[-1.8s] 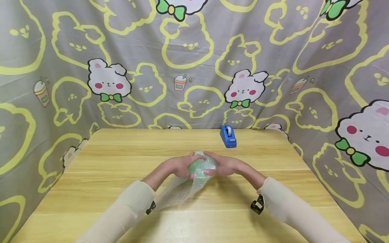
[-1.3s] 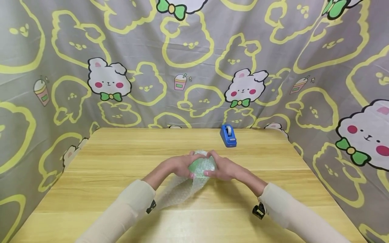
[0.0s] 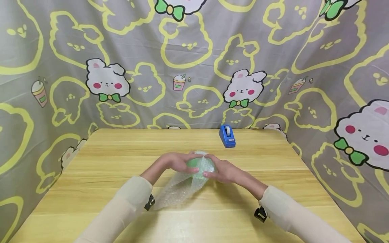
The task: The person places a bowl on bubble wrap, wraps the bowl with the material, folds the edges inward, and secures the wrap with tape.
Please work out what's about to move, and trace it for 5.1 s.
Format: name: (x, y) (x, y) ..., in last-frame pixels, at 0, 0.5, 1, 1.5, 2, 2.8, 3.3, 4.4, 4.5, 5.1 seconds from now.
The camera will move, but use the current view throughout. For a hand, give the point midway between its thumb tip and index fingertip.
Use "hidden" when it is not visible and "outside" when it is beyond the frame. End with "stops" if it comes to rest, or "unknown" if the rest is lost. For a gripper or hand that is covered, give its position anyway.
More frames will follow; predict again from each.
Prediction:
right hand: (204, 166) (204, 164) (204, 162) (207, 158) (210, 156) (209, 155) (209, 156) (206, 162) stops

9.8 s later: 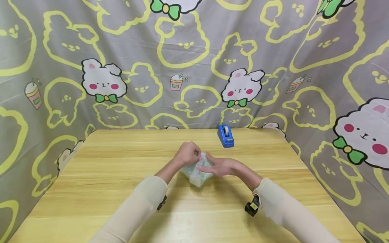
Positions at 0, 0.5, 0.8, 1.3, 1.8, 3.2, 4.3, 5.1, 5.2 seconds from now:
left hand: (201, 160) (201, 160) (201, 159) (201, 157) (200, 156) (198, 154) (196, 168) (199, 171) (199, 171)

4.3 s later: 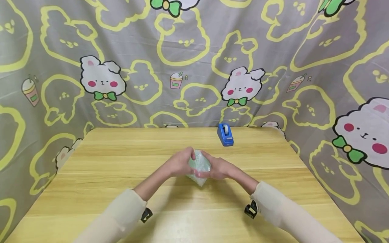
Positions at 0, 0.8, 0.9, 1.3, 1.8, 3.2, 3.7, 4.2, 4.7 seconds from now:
left hand: (195, 166) (198, 170) (198, 170) (198, 167) (200, 162) (201, 164) (200, 162) (202, 165) (203, 166)
right hand: (198, 163) (199, 163) (199, 163) (200, 163) (202, 162) (201, 158) (201, 159) (207, 156) (220, 152)

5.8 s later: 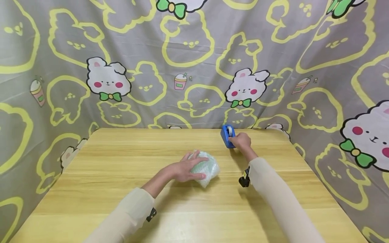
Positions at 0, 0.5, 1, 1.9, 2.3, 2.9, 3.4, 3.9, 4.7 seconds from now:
right hand: (233, 140) (234, 139) (234, 139) (235, 134) (239, 136) (242, 140) (240, 139) (238, 145) (239, 149)

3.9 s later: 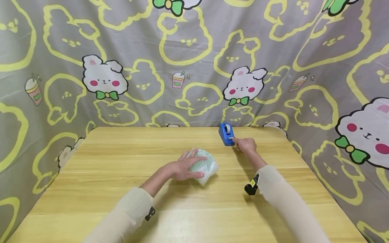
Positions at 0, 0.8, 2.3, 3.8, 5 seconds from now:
strip of clear tape: (233, 139) (233, 143) (199, 150) (202, 154) (209, 148)
right hand: (236, 143) (237, 147) (203, 149) (204, 152) (211, 145)

